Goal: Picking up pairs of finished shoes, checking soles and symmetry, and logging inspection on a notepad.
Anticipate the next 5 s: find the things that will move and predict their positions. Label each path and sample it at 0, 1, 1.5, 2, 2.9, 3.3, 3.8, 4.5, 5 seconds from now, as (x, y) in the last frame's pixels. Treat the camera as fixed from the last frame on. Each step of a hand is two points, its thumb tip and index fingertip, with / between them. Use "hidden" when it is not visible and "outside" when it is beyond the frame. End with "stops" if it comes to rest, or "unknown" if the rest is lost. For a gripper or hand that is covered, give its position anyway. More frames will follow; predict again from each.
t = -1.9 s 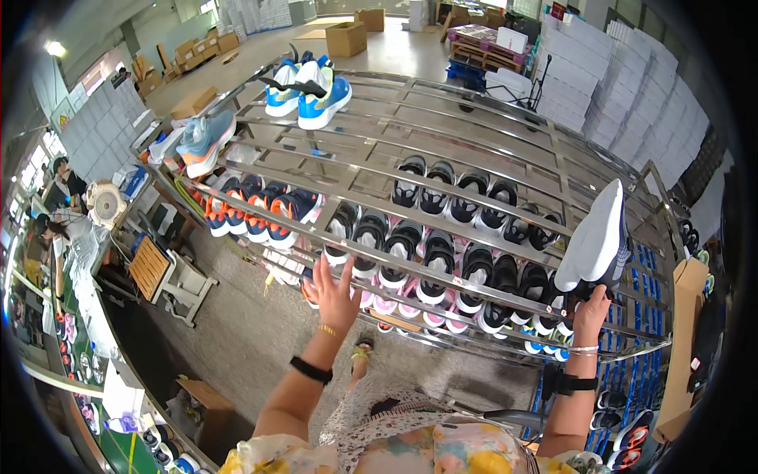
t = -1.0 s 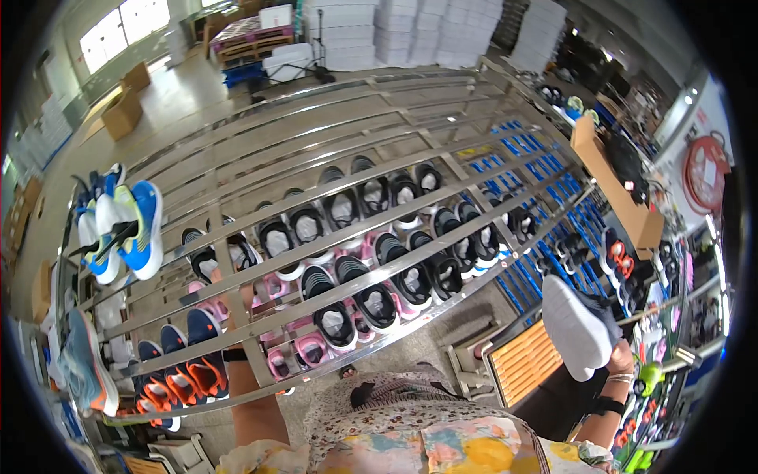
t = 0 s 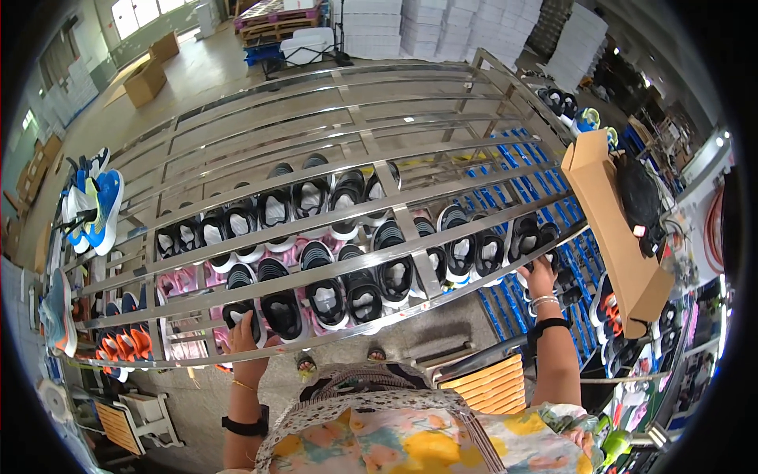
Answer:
pair of black sneakers with white soles: (532, 241) (424, 170) (425, 175) (425, 175) (425, 175) (425, 175) (425, 175) hidden hidden
pair of black sneakers with white soles: (261, 302) (260, 311) (262, 310) (272, 308) (209, 302) (203, 269) (201, 268) hidden hidden
pair of black sneakers with white soles: (343, 290) (343, 290) (343, 290) (340, 284) (259, 285) (257, 252) (253, 248) hidden hidden
pair of black sneakers with white soles: (409, 261) (409, 261) (409, 261) (404, 262) (324, 262) (316, 231) (309, 229) hidden hidden
pair of black sneakers with white soles: (471, 246) (471, 246) (474, 246) (469, 251) (389, 262) (379, 216) (372, 219) hidden hidden
left hand: (279, 341)/(252, 316) (254, 336)/(252, 322) (290, 343)/(279, 323) (312, 344)/(296, 335) (236, 340)/(224, 329) (222, 296)/(219, 287) (293, 294)/(289, 284) (356, 372)/(358, 358) outside
right hand: (515, 268)/(528, 258) (462, 194)/(458, 179) (475, 282)/(476, 256) (467, 291)/(472, 276) (386, 302)/(396, 285) (382, 250)/(386, 234) (382, 356)/(391, 333) outside/(402, 472) outside

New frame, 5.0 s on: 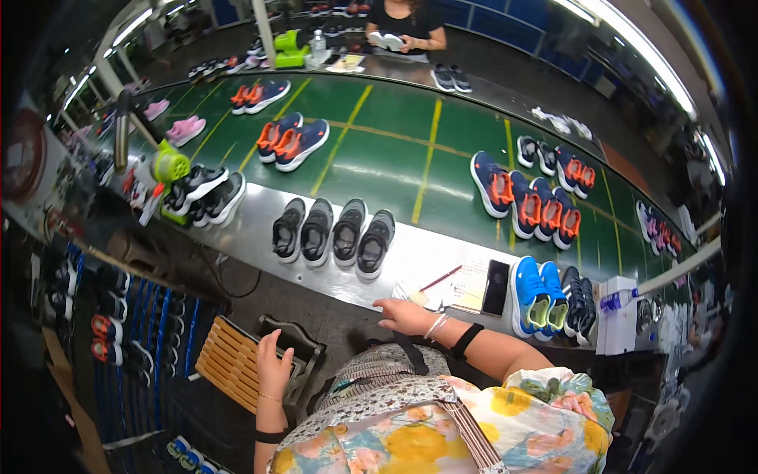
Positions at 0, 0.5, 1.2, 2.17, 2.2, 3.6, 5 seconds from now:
pair of black striped strap sneakers: (303, 231) (308, 224) (265, 197) (250, 183) stops
pair of black striped strap sneakers: (364, 237) (364, 237) (364, 237) (364, 237) (364, 237) (364, 237) (329, 169)
pair of navy and orange sneakers: (554, 214) (554, 214) (554, 214) (558, 214) (553, 211) (303, 141) (303, 141)
left hand: (290, 351)/(278, 332) (325, 271)/(320, 250) (264, 224)/(253, 206) (410, 203)/(412, 190) (403, 201)/(404, 188) (280, 238)/(283, 226) (280, 163)/(307, 163)
right hand: (384, 325)/(378, 304) (366, 283)/(367, 256) (461, 274)/(480, 254) (546, 247)/(553, 239) (541, 245)/(548, 238) (370, 208)/(384, 189) (374, 179)/(369, 174)

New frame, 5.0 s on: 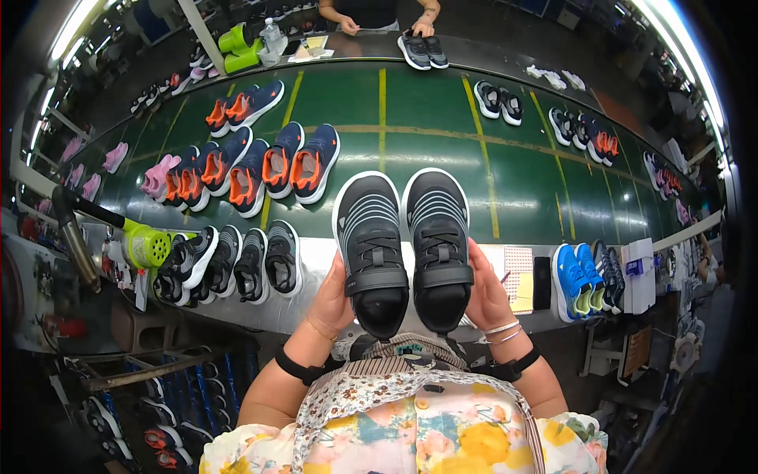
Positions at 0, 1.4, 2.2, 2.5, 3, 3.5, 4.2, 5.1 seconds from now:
pair of black striped strap sneakers: (405, 249) (370, 292) (370, 292) (370, 292) (370, 292) (370, 292) hidden hidden
pair of black striped strap sneakers: (422, 50) (422, 50) (355, 215) (336, 270) (335, 286) (338, 289) (390, 288) (456, 449)
red pencil: (506, 278) (506, 278) (489, 294) (499, 289) (508, 297) (500, 298) hidden hidden
left hand: (341, 263)/(363, 238) (330, 264)/(330, 244) (390, 223)/(378, 191) (373, 284)/(360, 242) (363, 311)/(350, 272) (363, 317)/(346, 281) (396, 330)/(405, 295) (474, 437)/(484, 460)
right hand: (478, 263)/(453, 242) (418, 309)/(412, 290) (496, 294)/(492, 285) (499, 283)/(499, 280) (478, 288)/(477, 290) (472, 292)/(475, 295) (482, 290)/(486, 270) outside/(481, 459)

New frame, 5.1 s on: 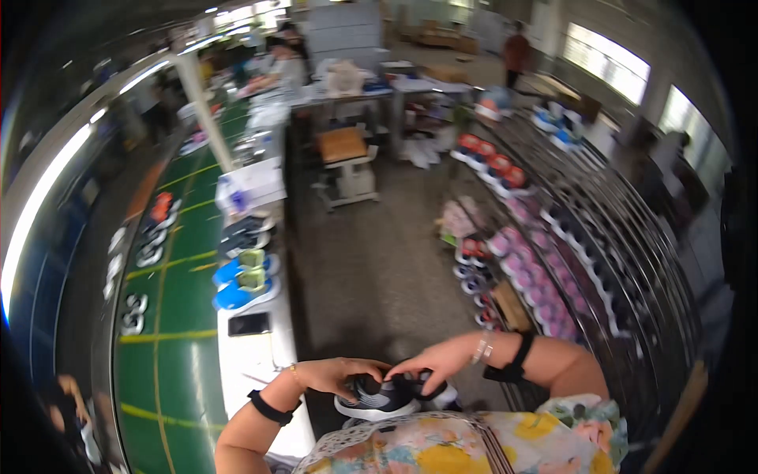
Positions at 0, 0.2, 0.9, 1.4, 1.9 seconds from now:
pair of black striped strap sneakers: (393, 392) (438, 371) (540, 253) (535, 227) (508, 231)
left hand: (355, 401)/(383, 382) (411, 358)/(439, 333) (431, 327)/(433, 316) (397, 332)/(394, 323) unknown
right hand: (423, 393)/(390, 376) (452, 382)/(444, 371) (523, 265)/(533, 261) (514, 238)/(526, 224) (654, 307)/(603, 270)

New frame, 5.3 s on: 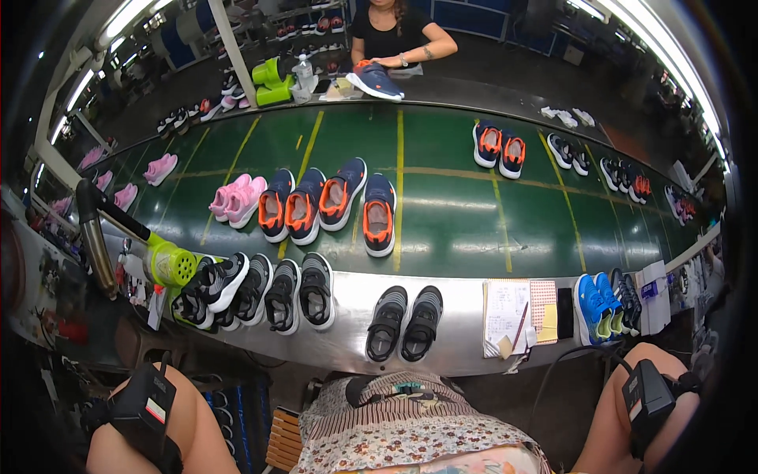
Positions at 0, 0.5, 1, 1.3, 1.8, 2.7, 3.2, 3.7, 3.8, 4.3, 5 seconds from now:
pair of black striped strap sneakers: (300, 294) (300, 294) (300, 294) (300, 294) (300, 294) (281, 304) (341, 284) (373, 282) (371, 286) (362, 298) (345, 303)

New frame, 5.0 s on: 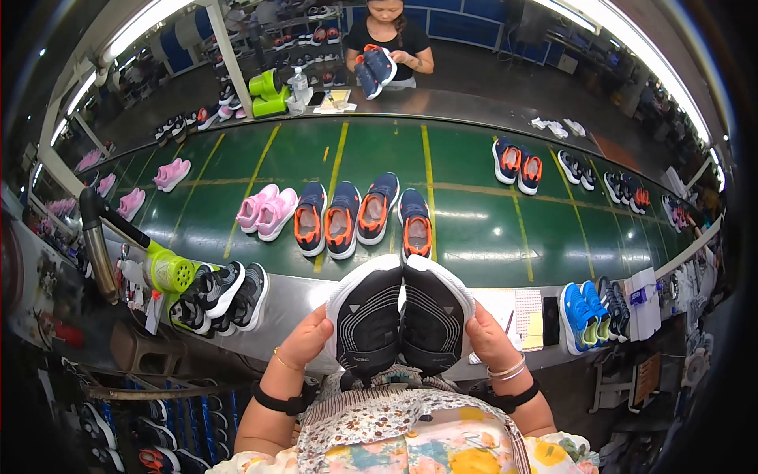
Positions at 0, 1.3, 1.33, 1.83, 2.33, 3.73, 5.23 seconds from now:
pair of black striped strap sneakers: (400, 318) (398, 307) (399, 307) (390, 286) (382, 285) (357, 259) (355, 262)
left hand: (328, 319)/(349, 295) (350, 307)/(359, 276) (351, 307)/(360, 276) (339, 276)/(365, 271) (335, 275)/(356, 269) (293, 273)/(288, 260) (289, 275)/(290, 259)
right hand: (468, 322)/(447, 291) (448, 305)/(439, 280) (449, 305)/(440, 279) (442, 276)/(412, 273) (422, 277)/(400, 272) (432, 281)/(426, 274) (424, 288)/(422, 269)

